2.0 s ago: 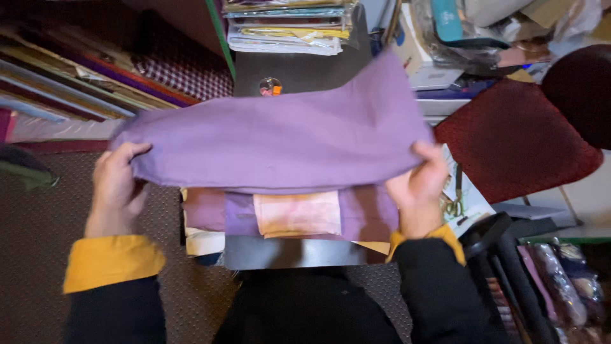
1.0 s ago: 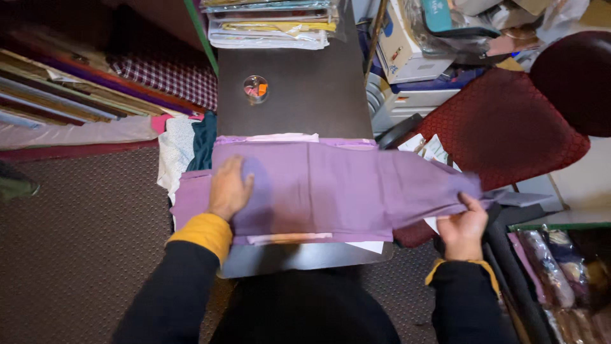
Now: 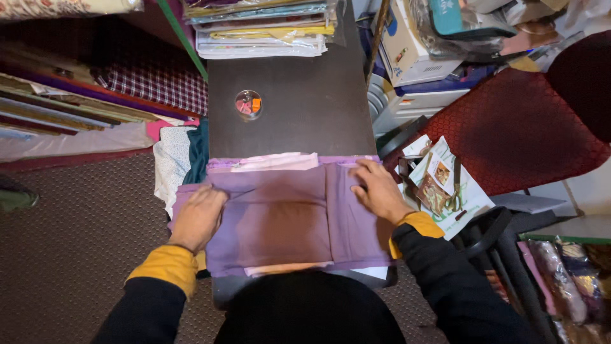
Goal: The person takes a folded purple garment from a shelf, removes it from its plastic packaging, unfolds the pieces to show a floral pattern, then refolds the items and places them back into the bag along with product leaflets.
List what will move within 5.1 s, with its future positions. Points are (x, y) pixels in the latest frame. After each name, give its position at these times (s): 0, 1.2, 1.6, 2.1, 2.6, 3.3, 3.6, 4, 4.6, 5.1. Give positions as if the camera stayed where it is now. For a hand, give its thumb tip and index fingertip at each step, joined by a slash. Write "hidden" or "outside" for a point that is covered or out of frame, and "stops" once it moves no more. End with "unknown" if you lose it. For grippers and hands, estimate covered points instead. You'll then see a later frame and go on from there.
plain purple fabric piece: (294, 216) (303, 217) (288, 156) (283, 116) (283, 156) (289, 210) (285, 205) (274, 174) (276, 163) (287, 161)
left hand: (223, 204)/(222, 204) (227, 212)/(219, 202) (187, 138)/(175, 136) (172, 176)/(166, 165) (143, 224)/(140, 226) (97, 310)/(104, 305) (85, 258)/(90, 252) (92, 168)/(90, 161) (124, 153)/(109, 164) (196, 187)/(194, 215)
right hand: (353, 190)/(352, 175) (395, 204)/(395, 197) (406, 124)/(406, 123) (394, 131)/(396, 134) (429, 203)/(425, 198) (469, 263)/(473, 266) (461, 216)/(454, 218) (438, 127)/(435, 124) (388, 113)/(393, 96) (349, 188)/(347, 182)

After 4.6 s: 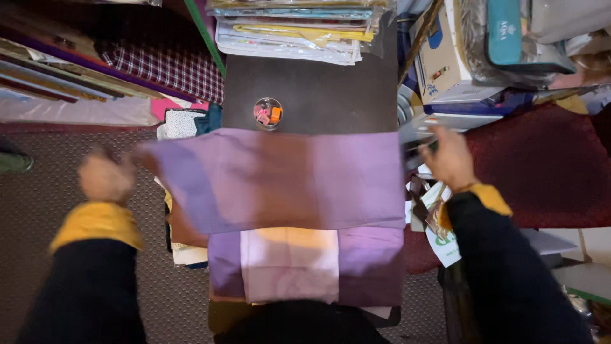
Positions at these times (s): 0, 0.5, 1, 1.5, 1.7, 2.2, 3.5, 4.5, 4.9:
plain purple fabric piece: (291, 180) (302, 178) (299, 177) (236, 229) (227, 248) (218, 249) (311, 253) (322, 248) (326, 250)
left hand: (129, 154)/(112, 163) (203, 197)/(198, 227) (162, 189)/(167, 182) outside/(7, 241) outside/(2, 278) outside (317, 316)/(308, 292) (266, 245)/(257, 252) (265, 266)/(248, 247)
right hand: (422, 147)/(430, 128) (367, 223)/(366, 217) (388, 221)/(390, 210) (387, 291)/(383, 285) (375, 313)/(370, 308) (383, 295)/(379, 276) (429, 268)/(392, 247) (390, 267)/(381, 269) (403, 268)/(390, 268)

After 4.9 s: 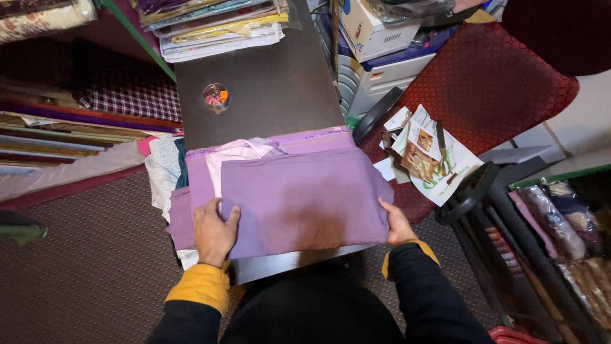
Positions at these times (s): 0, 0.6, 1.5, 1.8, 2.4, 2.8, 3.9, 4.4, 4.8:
plain purple fabric piece: (304, 203) (309, 198) (278, 211) (272, 214) (318, 204) (335, 199) (249, 192) stops
embroidered purple garment: (199, 186) (199, 186) (199, 186) (199, 186) (199, 186) (199, 186) (199, 186) (154, 224) (97, 236)
left hand: (237, 209)/(221, 201) (257, 171)/(256, 167) (186, 225)/(192, 229) (178, 227)/(173, 222) (304, 200)/(296, 187) (292, 202)/(276, 196) (207, 239)/(217, 256) (139, 242)/(153, 235) (113, 233)/(107, 228)
right hand: (377, 198)/(369, 205) (369, 201)/(362, 204) (361, 183)/(369, 185) (360, 195)/(366, 194) (329, 188)/(328, 178) (362, 195)/(382, 183) (286, 194)/(301, 199) (284, 206)/(297, 207) (283, 204)/(296, 201)

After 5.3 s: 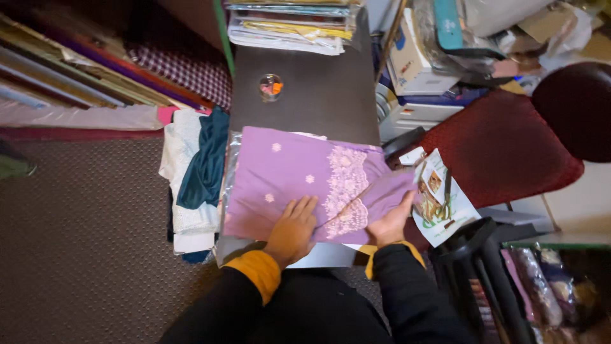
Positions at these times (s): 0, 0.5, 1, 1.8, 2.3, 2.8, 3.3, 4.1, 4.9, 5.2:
embroidered purple garment: (305, 186) (335, 187) (358, 186) (364, 187) (383, 187) (409, 174) (315, 182) (286, 182) (284, 174) (311, 174)
clear Zellbury plastic bag: (230, 172) (230, 172) (230, 172) (230, 172) (230, 172) (230, 172) (230, 172) (230, 172) (230, 172) (349, 121)
product leaflet: hidden hidden hidden hidden hidden (374, 206) (374, 206) (374, 206) (374, 206) (374, 141)
left hand: (314, 241)/(312, 220) (352, 236)/(356, 209) (310, 177)/(322, 176) (302, 186)/(288, 169) (289, 183)/(270, 166) (183, 153)/(229, 160) (219, 182)/(219, 183) (261, 161)/(249, 158) (238, 165)/(228, 174) (269, 201)/(264, 202)
right hand: (413, 184)/(381, 173) (446, 226)/(414, 199) (361, 215)/(363, 180) (390, 225)/(374, 234) (425, 216)/(423, 209) (292, 239)/(281, 213) (284, 245)/(281, 229) (269, 201)/(275, 173) (317, 227)/(336, 218) (370, 178)/(383, 175)

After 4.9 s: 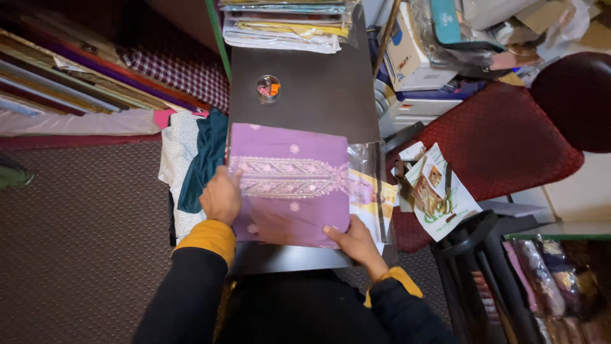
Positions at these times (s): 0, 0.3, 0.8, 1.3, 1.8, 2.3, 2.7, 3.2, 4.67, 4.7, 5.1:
embroidered purple garment: (288, 185) (305, 177) (313, 177) (316, 179) (320, 183) (337, 193) (335, 200) (383, 248) (354, 208) (349, 207) (353, 196)
clear Zellbury plastic bag: (365, 167) (347, 121) (331, 106) (324, 106) (324, 106) (324, 106) (291, 170) (288, 142) (311, 106) (323, 112) (388, 101)
product leaflet: (372, 201) (374, 141) (369, 124) (363, 126) (363, 126) (363, 126) (363, 126) (337, 155) (377, 163) stops
left hand: (238, 170)/(228, 179) (271, 205)/(266, 205) (261, 185)/(230, 178) (278, 203)/(255, 200) (287, 201)/(277, 177) (341, 249)/(339, 235) (261, 225)/(239, 203) (217, 94)/(213, 57) (316, 189)/(324, 184) (321, 189)/(329, 183) (302, 180)/(282, 152)
right hand: (320, 230)/(339, 219) (371, 177)/(384, 174) (328, 224)/(346, 221) (331, 210)/(339, 212) (322, 214)/(340, 209) (324, 198)/(339, 201) (330, 200)/(344, 199) (381, 253)/(389, 236) (338, 227)/(351, 216) (333, 226)/(346, 217) (345, 204)/(363, 200)

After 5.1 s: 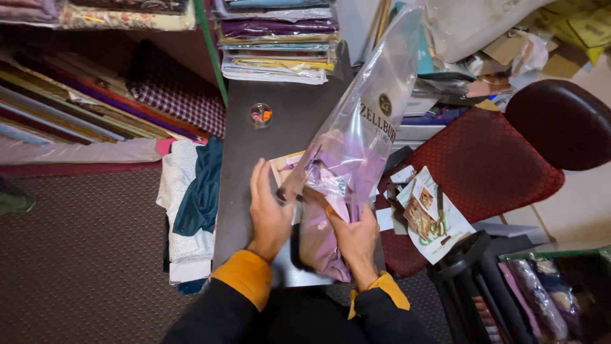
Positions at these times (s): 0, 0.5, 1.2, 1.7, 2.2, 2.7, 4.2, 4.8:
embroidered purple garment: (334, 205) (327, 206) (305, 179) (322, 176) (309, 171) (307, 173) (309, 177) (319, 172)
clear Zellbury plastic bag: (363, 119) (328, 178) (307, 181) (323, 180) (309, 176) (309, 178) (310, 177) (319, 176)
left hand: (286, 191)/(267, 164) (300, 260)/(299, 255) (303, 258)/(304, 254) (301, 260)/(300, 258) (298, 256)/(296, 261) (297, 253)/(294, 256) (286, 241)/(285, 220) (291, 240)/(292, 233)
right hand: (326, 212)/(345, 209) (323, 214)/(354, 187) (272, 222)/(287, 176) (315, 179)/(326, 187) (290, 188)/(281, 179) (294, 212)/(307, 190) (306, 187)/(305, 190) (310, 165)/(338, 157)

